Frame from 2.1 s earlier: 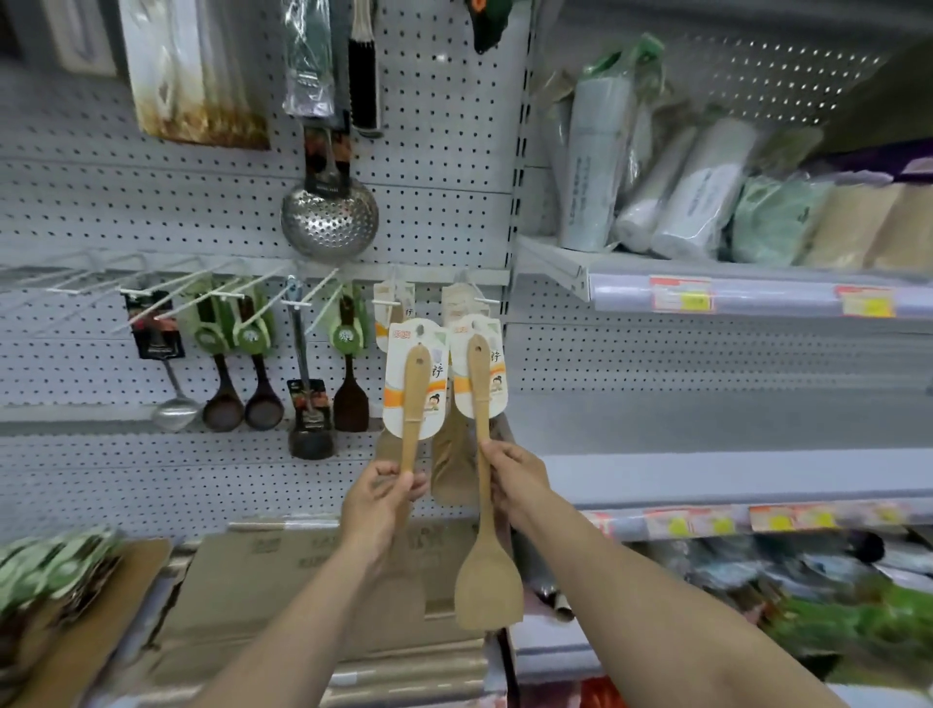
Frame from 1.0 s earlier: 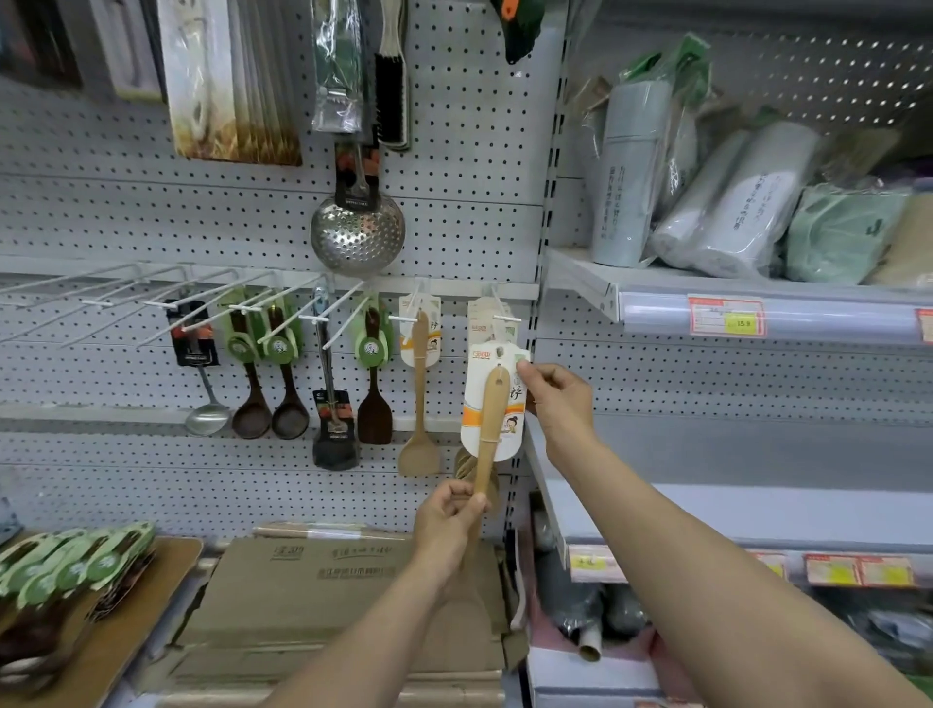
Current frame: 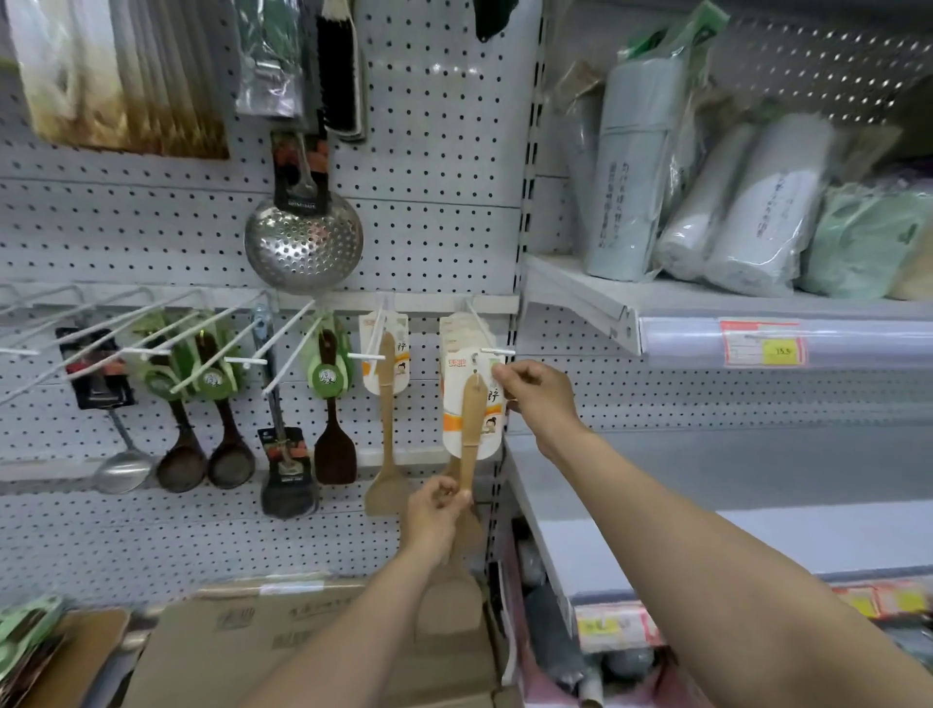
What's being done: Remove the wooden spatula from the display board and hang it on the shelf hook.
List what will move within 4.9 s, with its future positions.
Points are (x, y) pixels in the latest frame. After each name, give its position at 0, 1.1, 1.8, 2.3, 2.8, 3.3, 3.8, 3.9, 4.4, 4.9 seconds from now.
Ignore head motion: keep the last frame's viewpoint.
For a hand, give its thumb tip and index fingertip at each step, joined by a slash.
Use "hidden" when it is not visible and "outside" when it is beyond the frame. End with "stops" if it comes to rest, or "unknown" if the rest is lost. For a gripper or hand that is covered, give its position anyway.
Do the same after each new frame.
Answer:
left hand: (467, 491)/(464, 495) (94, 566)/(75, 501) unknown
right hand: (497, 369)/(496, 378) (198, 523)/(217, 456) outside outside outside outside outside outside outside outside

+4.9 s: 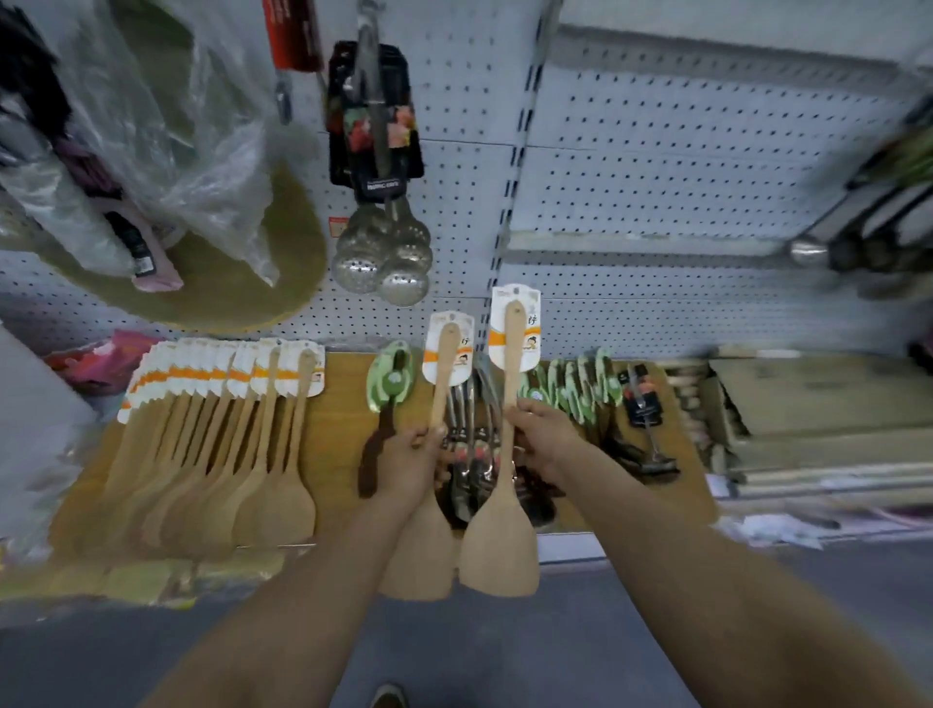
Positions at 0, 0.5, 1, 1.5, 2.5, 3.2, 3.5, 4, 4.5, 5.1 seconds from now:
wooden spatula with white card: (507, 442) outside outside outside outside outside outside hidden hidden hidden
wooden spatula with white card: (432, 450) (832, 437) outside outside outside outside outside outside outside outside
left hand: (438, 429)/(442, 439) (850, 441)/(850, 452) outside outside outside outside outside outside outside outside
right hand: (504, 413)/(502, 416) outside outside outside outside outside outside outside outside outside

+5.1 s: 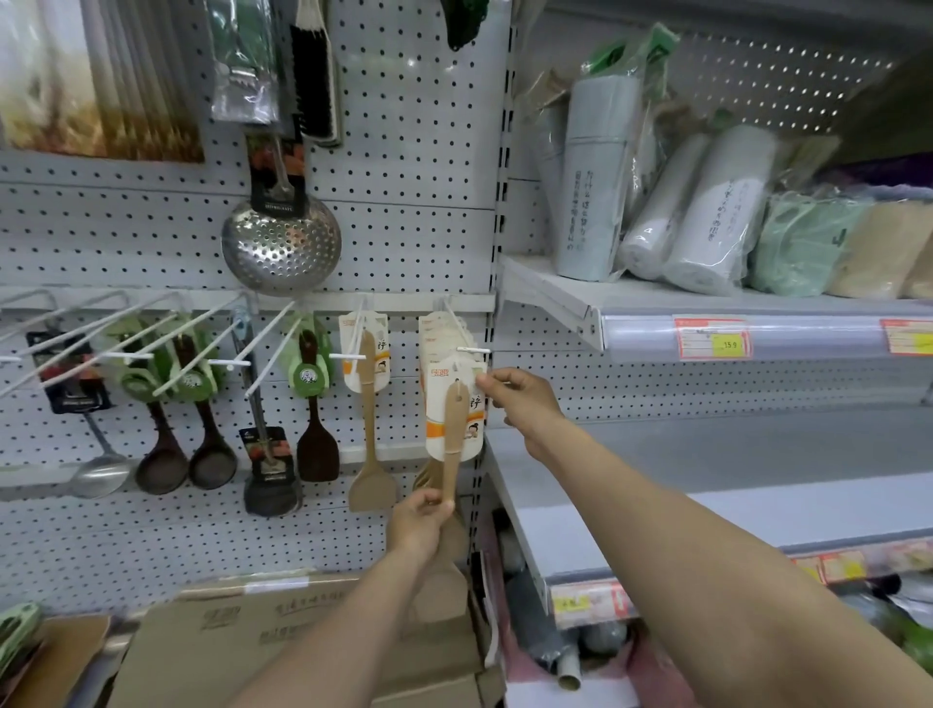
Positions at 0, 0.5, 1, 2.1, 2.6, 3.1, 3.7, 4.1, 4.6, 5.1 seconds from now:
left hand: (450, 503)/(450, 500) (370, 509)/(358, 473) outside unknown
right hand: (479, 378)/(480, 383) (450, 476)/(468, 474) (39, 588)/(95, 493) outside outside outside outside outside outside outside

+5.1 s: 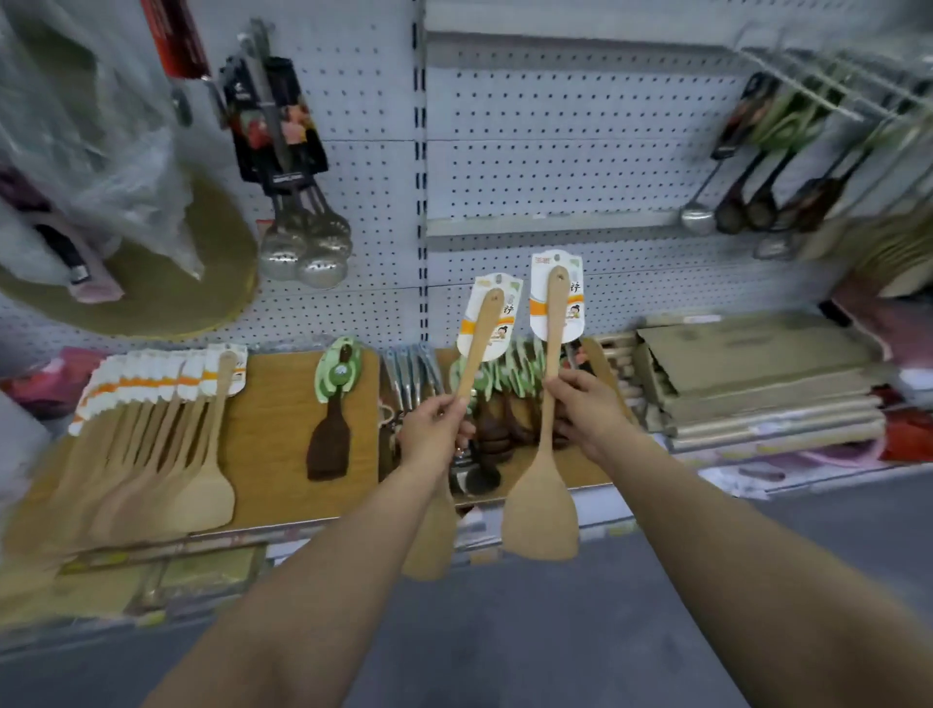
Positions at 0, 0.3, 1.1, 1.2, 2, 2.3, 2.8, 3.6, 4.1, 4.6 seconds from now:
wooden spatula with white card: (548, 406) (796, 377) outside outside outside outside outside hidden hidden hidden
wooden spatula with white card: (453, 419) (686, 364) outside outside outside outside outside outside outside outside
left hand: (463, 401)/(464, 404) (681, 365)/(676, 367) outside outside outside outside outside outside outside outside
right hand: (547, 382)/(543, 382) (800, 353)/(799, 360) outside outside outside outside outside outside outside outside

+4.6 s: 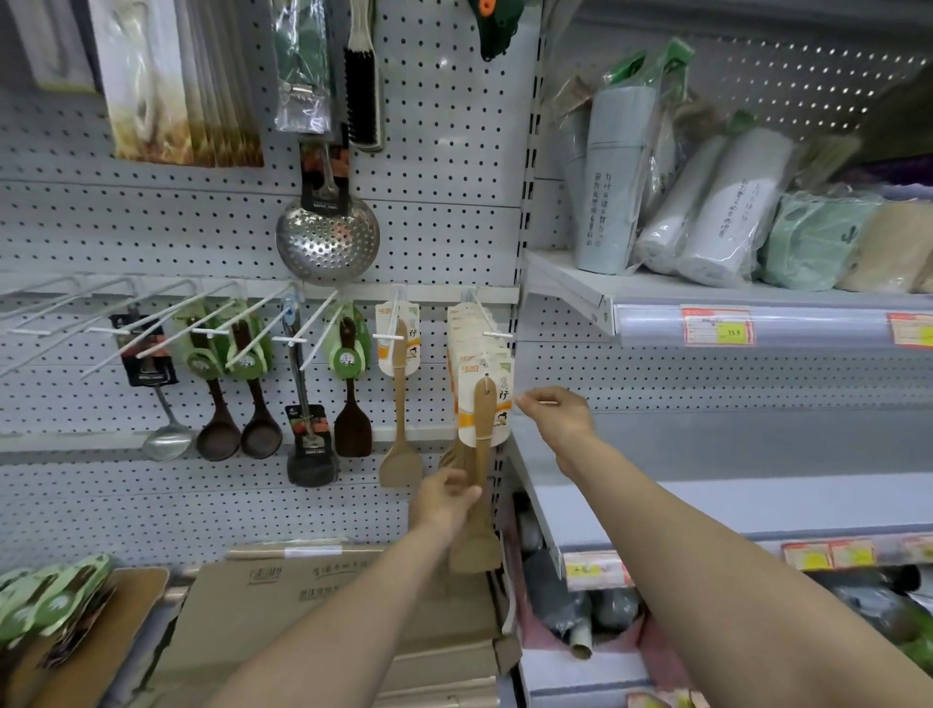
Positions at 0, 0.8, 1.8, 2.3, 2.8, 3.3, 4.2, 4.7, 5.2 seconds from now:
wooden spatula with white card: (480, 464) (459, 478) stops
left hand: (477, 487)/(466, 475) outside outside outside outside outside outside outside outside
right hand: (518, 394)/(524, 396) outside/(34, 392) outside outside outside outside outside outside outside

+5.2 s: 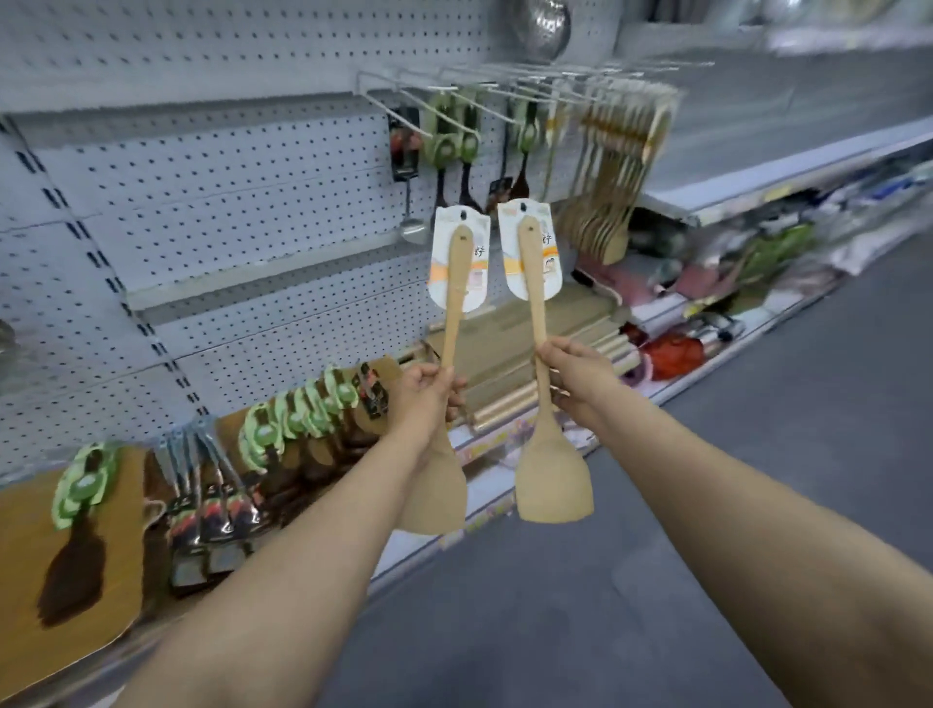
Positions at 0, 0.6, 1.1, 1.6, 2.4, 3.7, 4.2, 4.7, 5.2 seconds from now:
wooden spatula with white card: (542, 365) (702, 248) (716, 205) (714, 191) (668, 181) (676, 161) hidden hidden hidden
wooden spatula with white card: (446, 368) (620, 251) (661, 205) (693, 197) (669, 186) (673, 189) (688, 186) (661, 177) (651, 173)
left hand: (447, 372)/(449, 377) (622, 252)/(620, 253) (664, 212)/(662, 213) (695, 203)/(695, 202) (673, 195)/(670, 195) (678, 196)/(674, 196) (687, 195)/(685, 197) (651, 191)/(654, 192) (644, 189)/(638, 189)
right hand: (539, 350)/(538, 350) (695, 231)/(690, 238) (707, 196)/(700, 204) (697, 179)/(694, 187) (658, 186)/(654, 190) (685, 118)/(671, 131) (686, 108)/(690, 110) (667, 105)/(671, 107) (668, 109)/(665, 114)

